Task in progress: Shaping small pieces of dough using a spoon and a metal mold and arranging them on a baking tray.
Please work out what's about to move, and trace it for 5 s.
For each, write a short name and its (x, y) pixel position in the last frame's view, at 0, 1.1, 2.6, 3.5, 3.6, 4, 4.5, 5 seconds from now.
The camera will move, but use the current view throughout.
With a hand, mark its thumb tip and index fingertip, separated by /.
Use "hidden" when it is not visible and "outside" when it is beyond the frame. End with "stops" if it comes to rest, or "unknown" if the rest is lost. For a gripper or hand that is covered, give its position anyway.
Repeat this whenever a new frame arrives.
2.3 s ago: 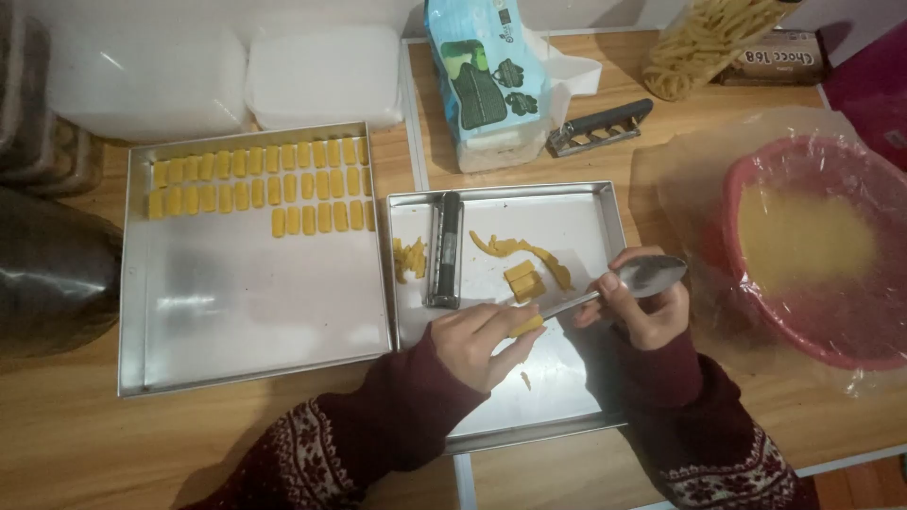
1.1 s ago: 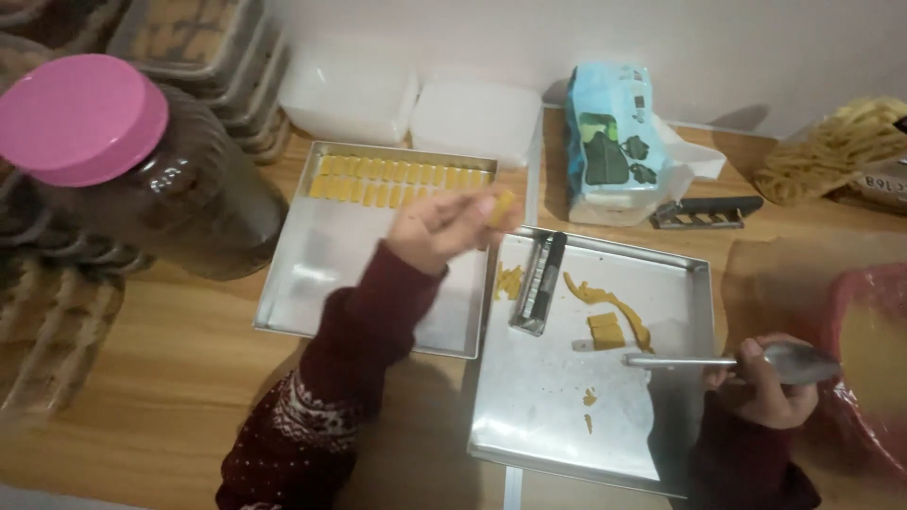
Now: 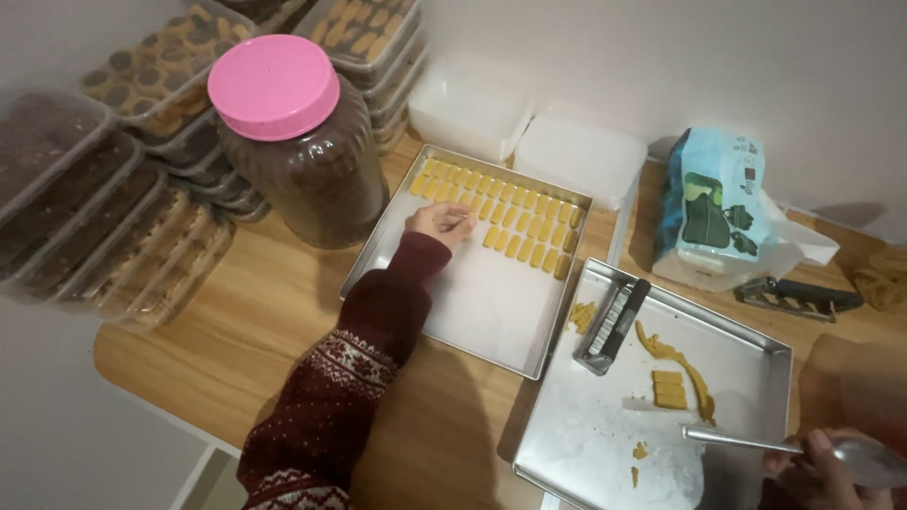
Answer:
metal spoon: (796, 448) (799, 451) (794, 452) (795, 454) (794, 453) (793, 453) (789, 453) (691, 359)
small yellow dough piece: (469, 227) hidden (482, 232) (491, 238) (491, 238) (490, 237) (487, 238) hidden
left hand: (474, 223)/(471, 215) (477, 232)/(478, 211) (476, 239)/(487, 221) (485, 242)/(499, 236) (485, 242)/(500, 236) (479, 246)/(496, 223) (463, 242)/(494, 239) (459, 238)/(481, 238)
right hand: (809, 436)/(820, 442) (806, 434)/(819, 444) (773, 441)/(796, 432) (773, 452)/(798, 438) (787, 459)/(798, 441) (793, 450)/(810, 441) (775, 448)/(793, 435) outside/(837, 381)

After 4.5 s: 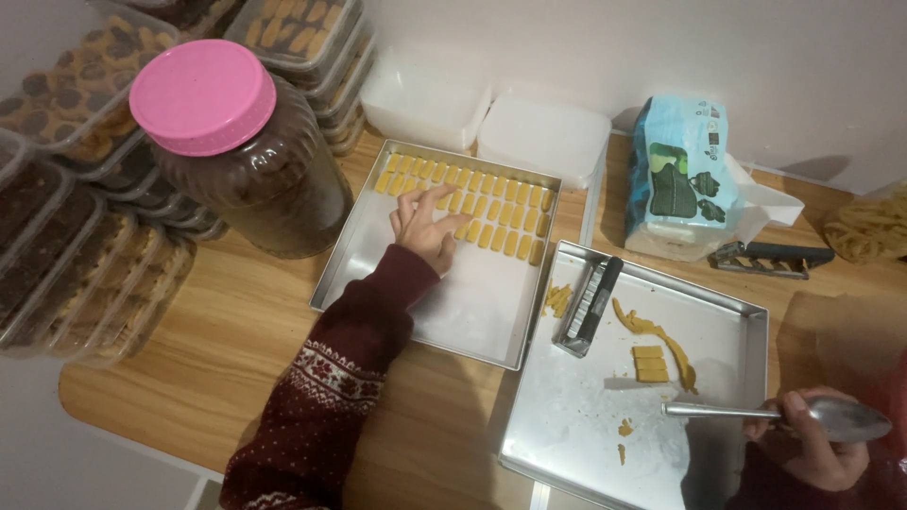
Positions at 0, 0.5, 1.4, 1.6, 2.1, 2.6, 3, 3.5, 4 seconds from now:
metal spoon: (777, 414) (674, 333) (497, 194) (493, 198) (496, 199) (493, 194) (492, 189) (490, 188) (478, 184)
right hand: (763, 410)/(779, 397) (889, 353)/(818, 339) (507, 184)/(507, 165) (499, 188)/(501, 171) (504, 188)/(504, 169) (500, 185)/(498, 165) (500, 178)/(497, 161) (496, 181)/(494, 158) (484, 176)/(484, 154)

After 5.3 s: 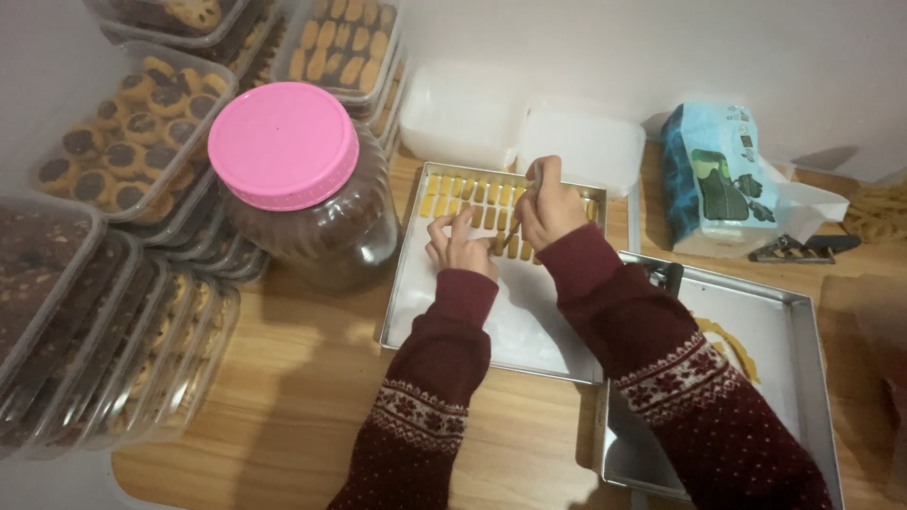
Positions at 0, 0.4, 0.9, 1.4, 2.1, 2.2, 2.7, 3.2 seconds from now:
metal spoon: (524, 210) (526, 212) (665, 231) (895, 380) outside outside (893, 395) (894, 394)
left hand: (485, 256)/(498, 251) (483, 255)/(496, 247) (485, 252)/(507, 237) (453, 298)/(440, 290) (474, 280)/(440, 277) (475, 281)/(437, 278) (553, 453)/(545, 451) (568, 418)/(567, 443)
right hand: (530, 201)/(528, 182) (533, 202)/(531, 181) (673, 220)/(691, 187) outside outside outside outside outside

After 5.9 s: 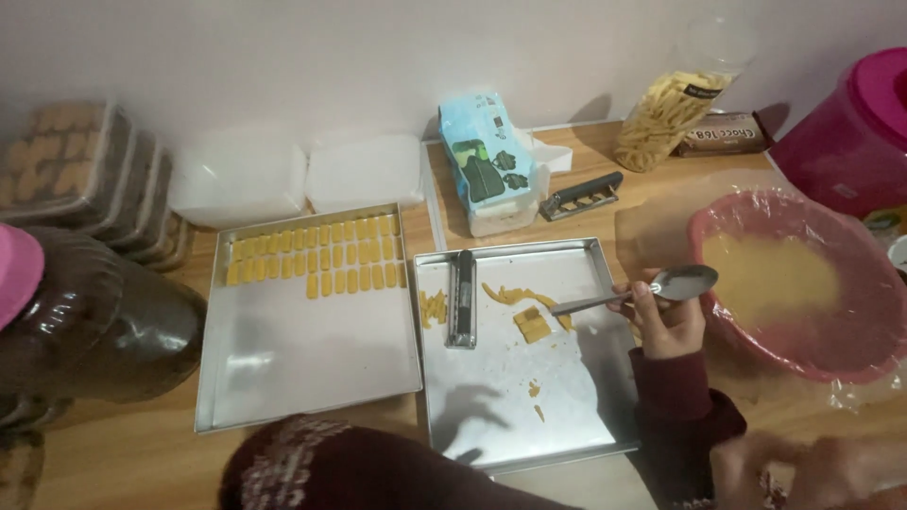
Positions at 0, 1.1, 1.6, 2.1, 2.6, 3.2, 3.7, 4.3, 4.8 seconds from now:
metal spoon: (632, 295) (667, 276) (762, 204) outside (619, 287) (623, 297) (623, 297) (616, 294) (616, 292)
right hand: (638, 289)/(647, 274) (671, 264)/(679, 260) outside outside (625, 276)/(635, 258) (629, 285)/(640, 276) (628, 288)/(634, 278) (619, 286)/(627, 282) (612, 284)/(623, 283)

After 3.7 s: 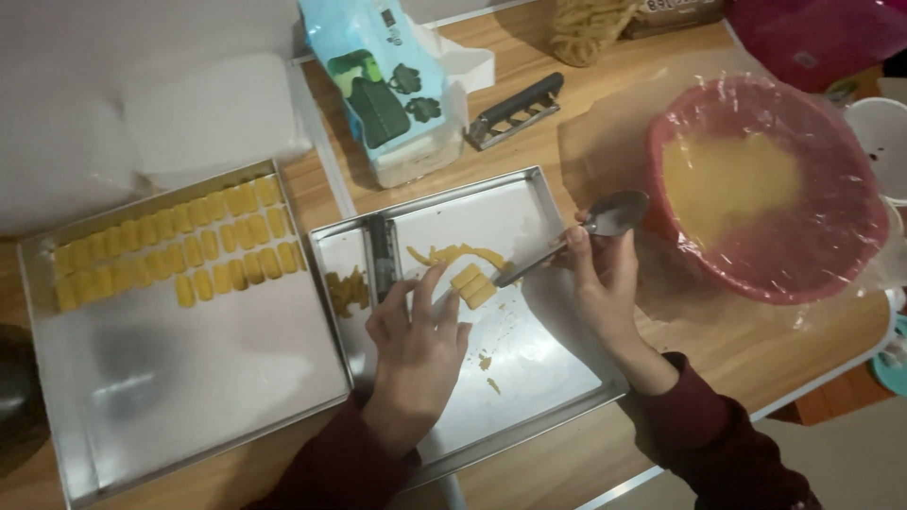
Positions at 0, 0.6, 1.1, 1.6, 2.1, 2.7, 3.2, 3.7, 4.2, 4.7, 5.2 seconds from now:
metal spoon: (571, 244) (564, 241) (563, 240) (565, 241) (562, 243) (560, 245) (560, 246) (557, 247) (551, 251) (543, 254) (545, 258)
left hand: (465, 322)/(452, 299) (467, 325)/(445, 293) (468, 326)/(445, 295) (469, 325)/(446, 293) (468, 326)/(444, 294) (469, 328)/(445, 296) (469, 328)/(447, 301) (468, 327)/(447, 303) (470, 327)/(448, 304) (469, 329)/(445, 300) (497, 331)/(463, 284)
right hand: (577, 234)/(583, 217) (567, 233)/(576, 223) (558, 231)/(571, 225) (565, 231)/(575, 230) (560, 231)/(572, 231) (559, 232)/(570, 235) (561, 233)/(571, 231) (559, 235)/(569, 234) (549, 241)/(558, 241) (541, 248)/(550, 243) (545, 253)/(547, 243)

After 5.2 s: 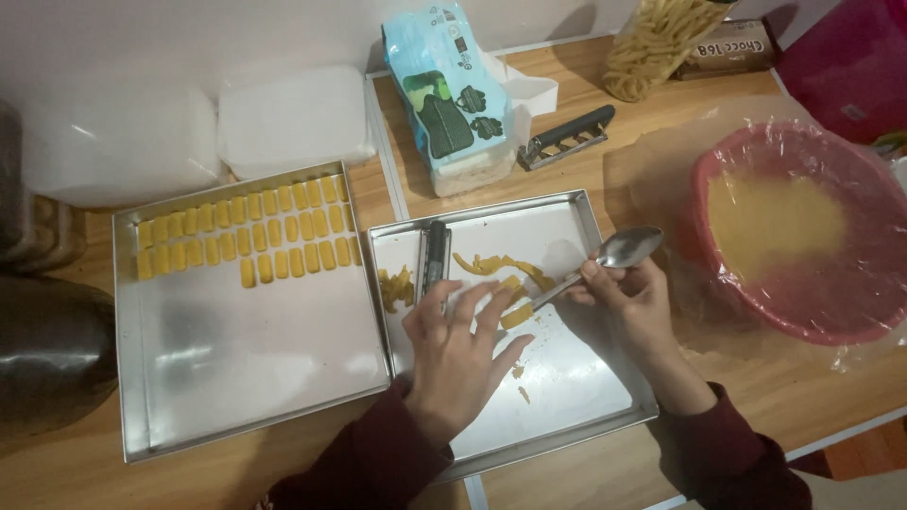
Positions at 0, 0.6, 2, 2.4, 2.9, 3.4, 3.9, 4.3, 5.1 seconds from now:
small yellow dough piece: (517, 316) (513, 320) (510, 323) (513, 321) (515, 323) (520, 318) (533, 319) (547, 344) (533, 319)
left hand: (534, 339)/(507, 291) (530, 326)/(515, 302) (526, 330)/(514, 312) (530, 330)/(513, 302) (528, 325)/(516, 310) (526, 326)/(515, 303) (542, 339)/(526, 305) (546, 364)/(542, 312) (532, 338)/(521, 313)
right hand: (586, 271)/(587, 262) (583, 278)/(582, 274) (576, 284)/(578, 283) (583, 279)/(583, 276) (581, 282)/(584, 278) (588, 277)/(589, 275) (593, 268)/(590, 269) (583, 274)/(579, 268) (592, 269)/(590, 262)

